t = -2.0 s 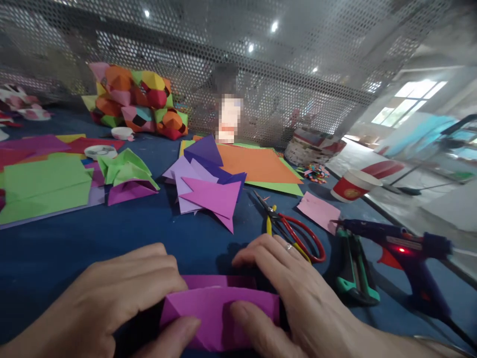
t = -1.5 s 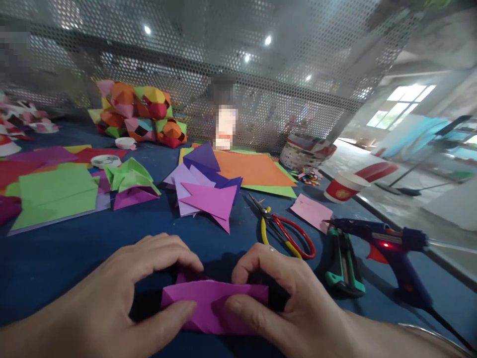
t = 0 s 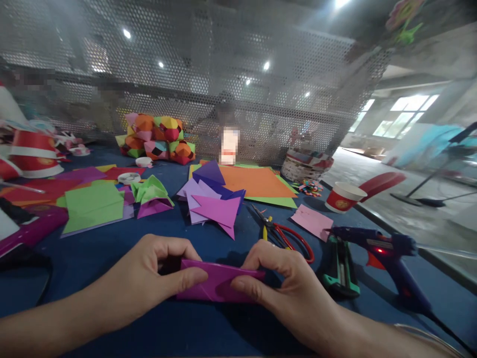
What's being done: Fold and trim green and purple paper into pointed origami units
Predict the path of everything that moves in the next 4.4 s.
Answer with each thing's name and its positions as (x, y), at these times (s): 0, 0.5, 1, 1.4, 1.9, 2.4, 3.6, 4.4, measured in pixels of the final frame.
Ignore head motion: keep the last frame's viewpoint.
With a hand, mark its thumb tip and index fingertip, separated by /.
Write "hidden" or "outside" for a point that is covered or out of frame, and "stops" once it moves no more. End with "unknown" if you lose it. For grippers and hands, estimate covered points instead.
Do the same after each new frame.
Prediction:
magenta origami paper: (218, 282) (217, 284) (215, 298) (210, 295) (219, 288) (218, 288) (216, 296) (215, 297)
left hand: (209, 275)/(186, 289) (212, 276)/(194, 290) (206, 276)/(179, 298) (198, 269)/(179, 292) (182, 298)/(231, 326) (185, 306)/(235, 329) (199, 293)/(207, 325) (192, 316)/(223, 302)
right hand: (223, 278)/(239, 291) (223, 276)/(241, 291) (214, 288)/(231, 286) (218, 280)/(233, 283) (222, 280)/(231, 281) (223, 277)/(232, 278) (238, 293)/(221, 265) (280, 236)/(273, 227)

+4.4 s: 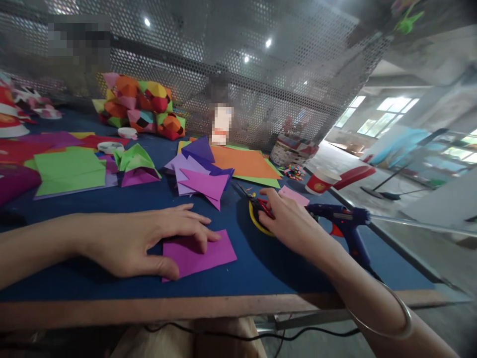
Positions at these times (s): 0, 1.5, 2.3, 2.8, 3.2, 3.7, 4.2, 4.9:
magenta origami paper: (199, 255) (198, 255) (192, 258) (188, 259) hidden hidden hidden (199, 254)
red and yellow handled scissors: (260, 207) (254, 230) (244, 228) (212, 233) (179, 238) (187, 240) (234, 230) (263, 211)
left hand: (178, 270)/(206, 258) (174, 287)/(216, 219) unknown
right hand: (262, 210)/(257, 203) (232, 229)/(241, 218) (219, 222)/(235, 219) (187, 232)/(205, 226) (149, 249)/(176, 229) (155, 250)/(179, 229) (208, 232)/(221, 221) (255, 207)/(258, 206)

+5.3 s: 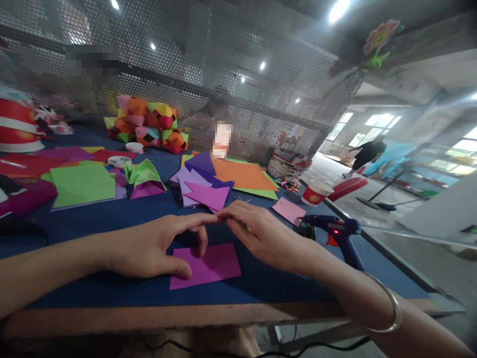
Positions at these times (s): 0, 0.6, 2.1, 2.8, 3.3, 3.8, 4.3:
magenta origami paper: (206, 266) (206, 269) (210, 244) (209, 244) (207, 239) (207, 242) (206, 244)
left hand: (192, 273)/(222, 226) (193, 261)/(213, 244) (198, 240)/(199, 256) (202, 252)/(206, 230) (205, 235)/(184, 243) (202, 240)/(187, 245) (202, 243)/(184, 250)
right hand: (228, 218)/(215, 222) (215, 232)/(207, 231) (206, 250)/(209, 219) (205, 255)/(211, 244) (205, 251)/(217, 240) (204, 239)/(225, 243) (204, 240)/(223, 245)

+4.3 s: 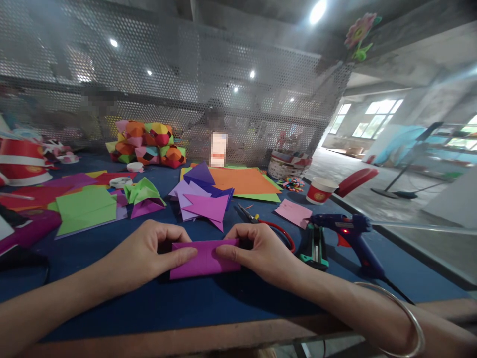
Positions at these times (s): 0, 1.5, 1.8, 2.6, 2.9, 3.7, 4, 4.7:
magenta origami paper: (205, 259) (208, 269) (208, 269) (203, 272) (201, 273) stops
left hand: (201, 258)/(184, 267) (170, 282)/(215, 300) (176, 286)/(216, 305) (146, 299)/(200, 302) (161, 282)/(175, 314) (183, 308)/(217, 269) (182, 308)/(219, 272) (182, 306)/(207, 284)
right hand: (199, 255)/(223, 258) (215, 264)/(222, 264) (214, 262)/(216, 259) (222, 277)/(207, 241) (228, 275)/(208, 241) (227, 274)/(211, 239) (258, 229)/(258, 226) (229, 224)/(238, 216)

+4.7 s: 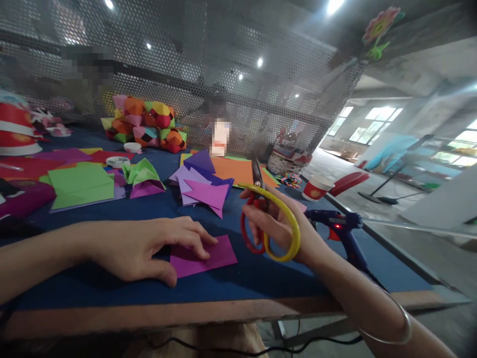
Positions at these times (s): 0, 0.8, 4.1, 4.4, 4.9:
red and yellow handled scissors: (263, 209) (230, 233) (197, 236) (231, 232) (262, 218)
left hand: (182, 283)/(205, 265) (180, 280)/(191, 263) (181, 240)/(197, 241) (180, 241)/(212, 220) (181, 242)/(212, 217)
right hand: (233, 210)/(241, 203) (209, 241)/(216, 225) (171, 244)/(179, 228) (205, 235)/(214, 225) (240, 219)/(244, 219)

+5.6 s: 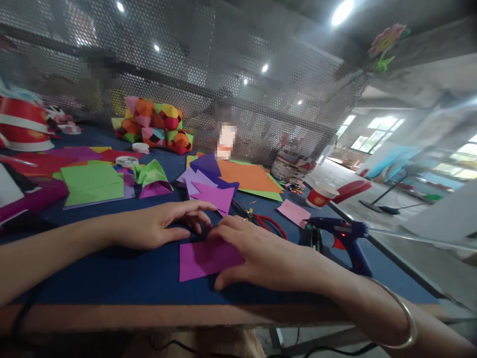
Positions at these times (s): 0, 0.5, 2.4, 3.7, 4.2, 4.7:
magenta origami paper: (209, 259) (203, 266) (209, 255) (206, 248) (206, 249) (205, 255)
left hand: (191, 234)/(218, 213) (211, 242)/(219, 214) (175, 284)/(198, 304) unknown
right hand: (208, 284)/(203, 246) (205, 266)/(200, 250) (220, 287)/(223, 284) (203, 266)/(218, 264) (203, 266)/(218, 250) (218, 254)/(212, 262)

